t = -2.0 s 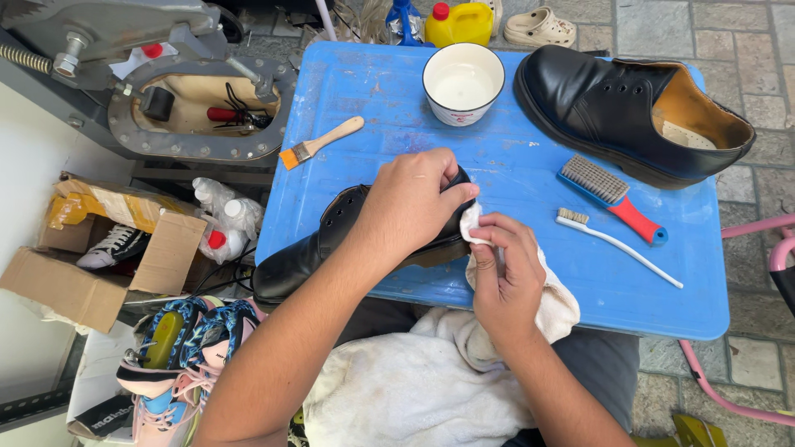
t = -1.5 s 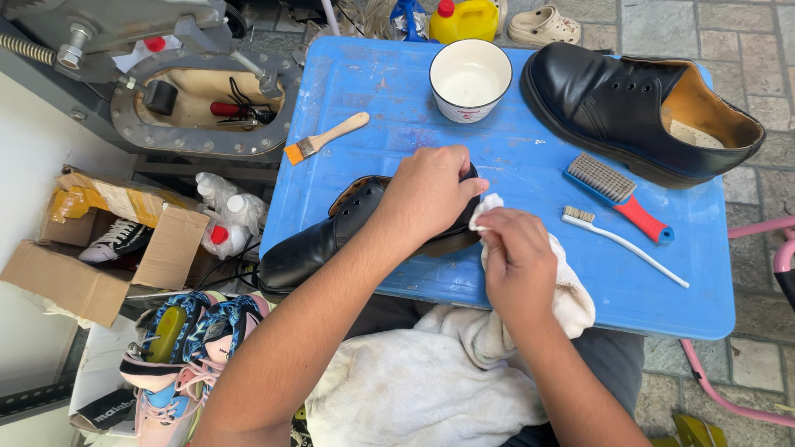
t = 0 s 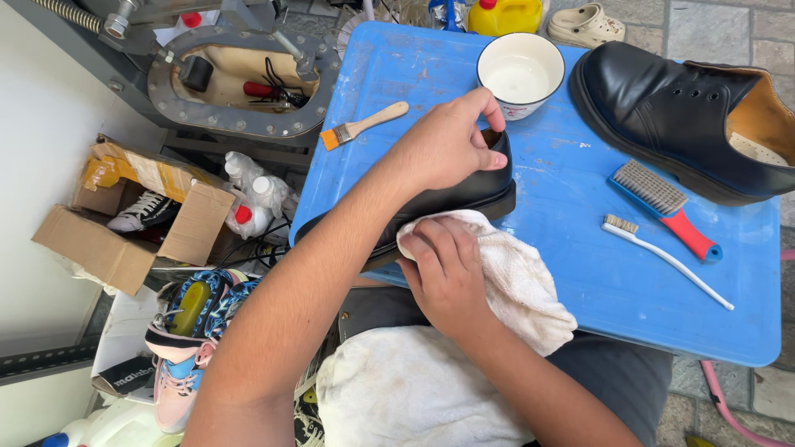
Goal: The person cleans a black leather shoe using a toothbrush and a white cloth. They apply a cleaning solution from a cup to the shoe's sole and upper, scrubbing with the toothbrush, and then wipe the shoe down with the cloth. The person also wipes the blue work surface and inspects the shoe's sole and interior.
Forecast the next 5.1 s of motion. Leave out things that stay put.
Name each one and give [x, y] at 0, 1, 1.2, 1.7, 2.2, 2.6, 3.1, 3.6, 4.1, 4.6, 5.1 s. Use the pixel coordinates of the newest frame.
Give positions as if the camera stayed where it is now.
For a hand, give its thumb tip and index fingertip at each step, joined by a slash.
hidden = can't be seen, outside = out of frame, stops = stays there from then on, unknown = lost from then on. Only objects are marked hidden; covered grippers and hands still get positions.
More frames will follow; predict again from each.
black leather shoe: [435, 202] [418, 196] [415, 199] [417, 198] [420, 197] [418, 201] [419, 200] [421, 200] [422, 197] stops
stained white cloth: [435, 366] [410, 369] [420, 368] [427, 361] [421, 361] [417, 374] [444, 365] [443, 366] [438, 368] [450, 370] [436, 365]
left hand: [502, 164]/[492, 132] [387, 270]/[369, 218] [391, 265]/[367, 222] [383, 264]/[368, 219] [391, 266]/[375, 221] [381, 270]/[367, 223] [380, 265]/[370, 216] [379, 265]/[371, 217] [380, 266]/[369, 211] stops
right hand: [403, 257]/[404, 237] [388, 276]/[382, 264] [418, 249]/[413, 240] [431, 243]/[424, 232] [415, 259]/[411, 250] [392, 294]/[376, 269] [505, 227]/[518, 194] [485, 245]/[477, 214] [402, 290]/[397, 272] [501, 219]/[502, 204] [410, 267]/[409, 254]

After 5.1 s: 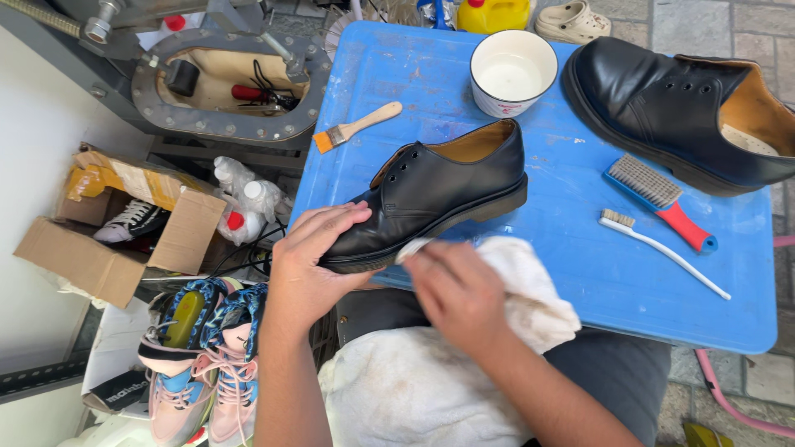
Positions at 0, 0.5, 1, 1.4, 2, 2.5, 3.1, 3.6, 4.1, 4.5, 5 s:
black leather shoe: [420, 194] [423, 203] [408, 223] [411, 223] [428, 223] [505, 198] [479, 200] [447, 212] [452, 239] [457, 238] [423, 233]
stained white cloth: [441, 370] [470, 370] [478, 374] [488, 373] [527, 363] [509, 370] [511, 368] [482, 398] [489, 374] [495, 376] [488, 376]
left hand: [376, 266]/[366, 209] [359, 257]/[362, 206] [341, 271]/[372, 202] [357, 291]/[369, 203] [528, 256]/[528, 235] [486, 293]/[487, 273] [473, 307]/[479, 267] [408, 264]/[403, 258] [395, 280]/[389, 274] [395, 255]/[388, 255] [344, 255]/[339, 249]
right hand: [411, 269]/[410, 257] [540, 209]/[540, 196] [549, 220]/[558, 195] [549, 221]/[551, 205] [591, 223]/[598, 209] [528, 290]/[538, 269] [501, 263]/[508, 247] [449, 345]/[443, 332] [542, 254]/[537, 245] [563, 253]/[559, 234] [551, 286]/[571, 234]

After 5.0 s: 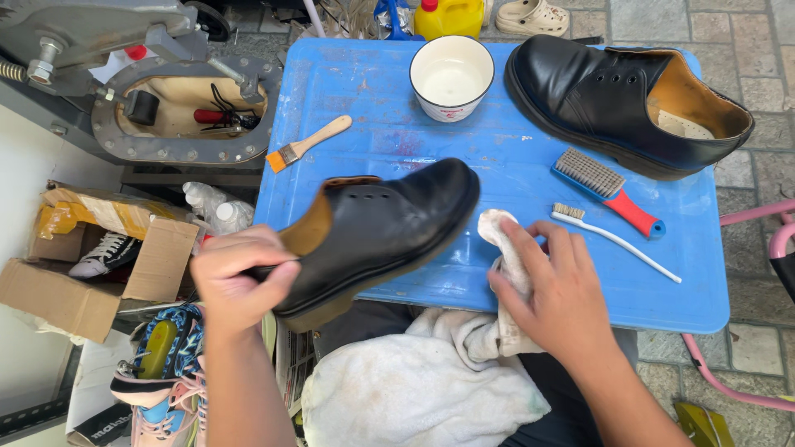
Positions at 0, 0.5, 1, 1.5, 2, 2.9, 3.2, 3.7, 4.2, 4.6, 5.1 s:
black leather shoe: [370, 238] [251, 225] [223, 234] [223, 244] [226, 244] [233, 239] [239, 239] [237, 237] [248, 240] [230, 241] [238, 245]
stained white cloth: [441, 370] [452, 355] [422, 357] [413, 353] [412, 350] [401, 361] [409, 356] [414, 357] [426, 352] stops
left hand: [293, 266]/[288, 262] [153, 300]/[152, 294] [146, 309]/[144, 308] [147, 317]/[142, 317] [145, 319]/[143, 319] [152, 312]/[147, 310] [162, 311]/[154, 307] [156, 310]/[156, 309] [166, 308]/[163, 309] [150, 315]/[150, 315] [154, 319]/[153, 319]
right hand: [498, 277]/[508, 226] [534, 184]/[568, 160] [467, 251]/[478, 204] [366, 261]/[357, 210] [433, 219]/[402, 186] [384, 303]/[338, 282] [417, 241]/[402, 200] [420, 261]/[435, 201] [345, 233]/[351, 174] [379, 210]/[414, 152] [353, 230]/[365, 167]

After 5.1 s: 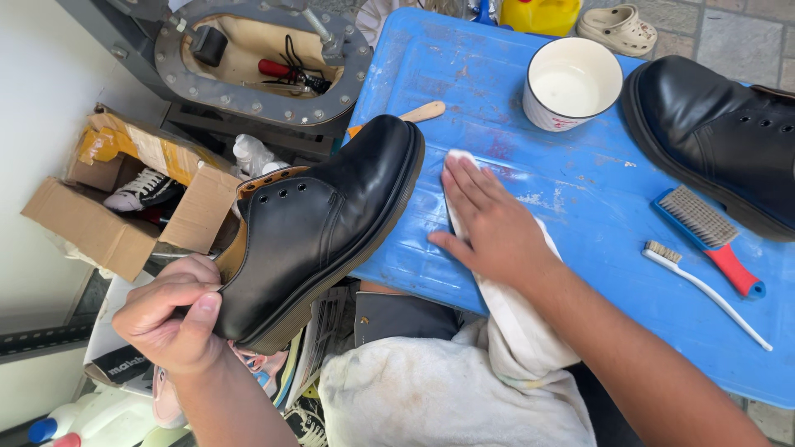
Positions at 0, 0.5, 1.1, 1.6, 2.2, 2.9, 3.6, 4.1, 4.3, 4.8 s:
black leather shoe: [314, 230] [340, 230] [441, 244] [513, 274] [536, 274] [526, 262] [556, 251] stops
stained white cloth: [472, 370] [465, 382] [491, 417] [513, 437] [513, 437] [513, 437] [513, 437] [500, 432] [520, 430] [527, 365]
left hand: [217, 298]/[213, 297] [242, 291]/[236, 288] [342, 274]/[332, 276] [430, 259]/[421, 256] [404, 199]/[415, 231] [427, 206]/[425, 212] [490, 287]/[483, 200] [482, 285]/[474, 199] [483, 285]/[480, 202] [486, 296]/[487, 218]
right hand: [433, 235]/[456, 169] [419, 289]/[426, 223] outside outside [644, 319]/[671, 238] [627, 265]/[652, 218] [658, 263]/[696, 245] [542, 421]/[544, 430] [678, 409]/[655, 421] [575, 397]/[586, 325]

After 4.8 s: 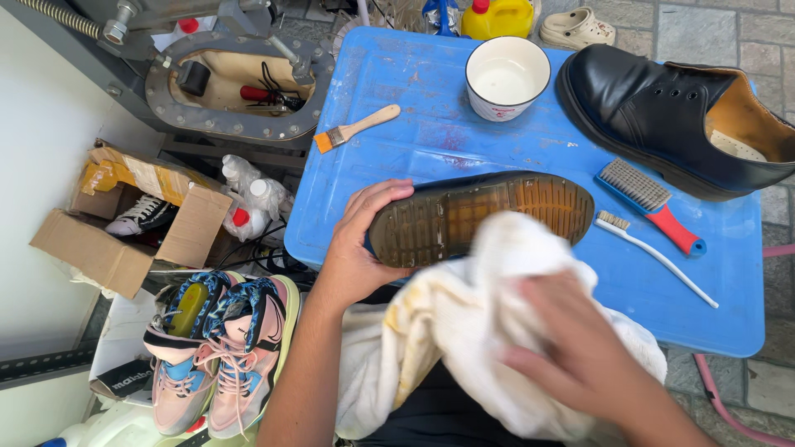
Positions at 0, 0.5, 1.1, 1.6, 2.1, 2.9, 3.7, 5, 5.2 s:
black leather shoe: [475, 214] [474, 216] [479, 220] [455, 216] [462, 218] [477, 210] [470, 224] [473, 234] [468, 224]
stained white cloth: [478, 329] [451, 345] [456, 349] [471, 316] [474, 310] [451, 343] [471, 334] [452, 364] [452, 364]
left hand: [425, 264]/[409, 192] [414, 264]/[402, 193] [417, 265]/[412, 200] [421, 270]/[415, 216] [405, 272]/[409, 204] [407, 273]/[407, 198] [403, 274]/[401, 201] [411, 293]/[432, 312] [403, 262]/[394, 222]
right hand: [513, 349]/[520, 283] [449, 326]/[429, 279] [447, 349]/[416, 304] [470, 273]/[507, 214] [517, 271]/[536, 221] [467, 307]/[470, 253] [514, 305]/[541, 261] [604, 206]/[547, 189] [576, 204]/[539, 190]

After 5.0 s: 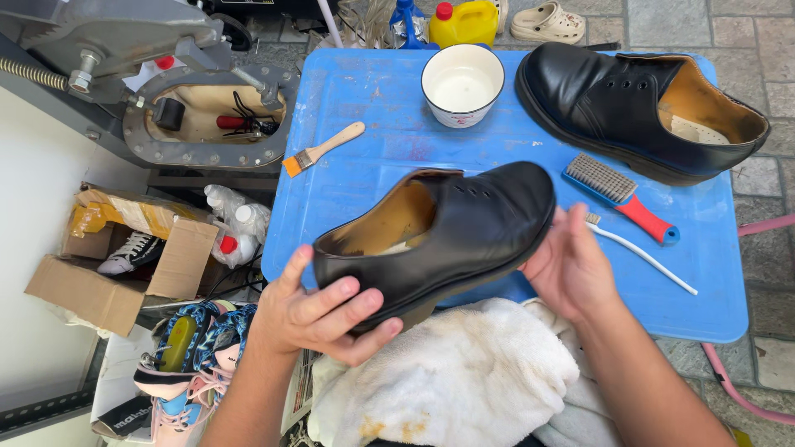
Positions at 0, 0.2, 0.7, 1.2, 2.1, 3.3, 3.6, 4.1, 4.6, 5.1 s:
black leather shoe: [437, 242] [433, 233] [434, 218] [430, 212] [438, 201] [402, 228] [440, 251] [453, 265] [446, 265] [406, 258]
left hand: [381, 306]/[396, 323] [372, 275]/[352, 239] [322, 238]/[359, 209] [309, 226]/[318, 184] [365, 210]/[315, 163] [245, 229]/[289, 203] [311, 239]/[290, 177] [353, 242]/[369, 206] [330, 244]/[361, 206] [293, 226]/[317, 209]
right hand: [563, 203]/[511, 191] [538, 203]/[504, 192] [515, 232]/[550, 167] [513, 235]/[540, 174] [503, 254]/[553, 172] [539, 229]/[519, 203] [582, 223]/[554, 218] [595, 237]/[571, 229] [592, 251]/[555, 234] [532, 257]/[515, 224]

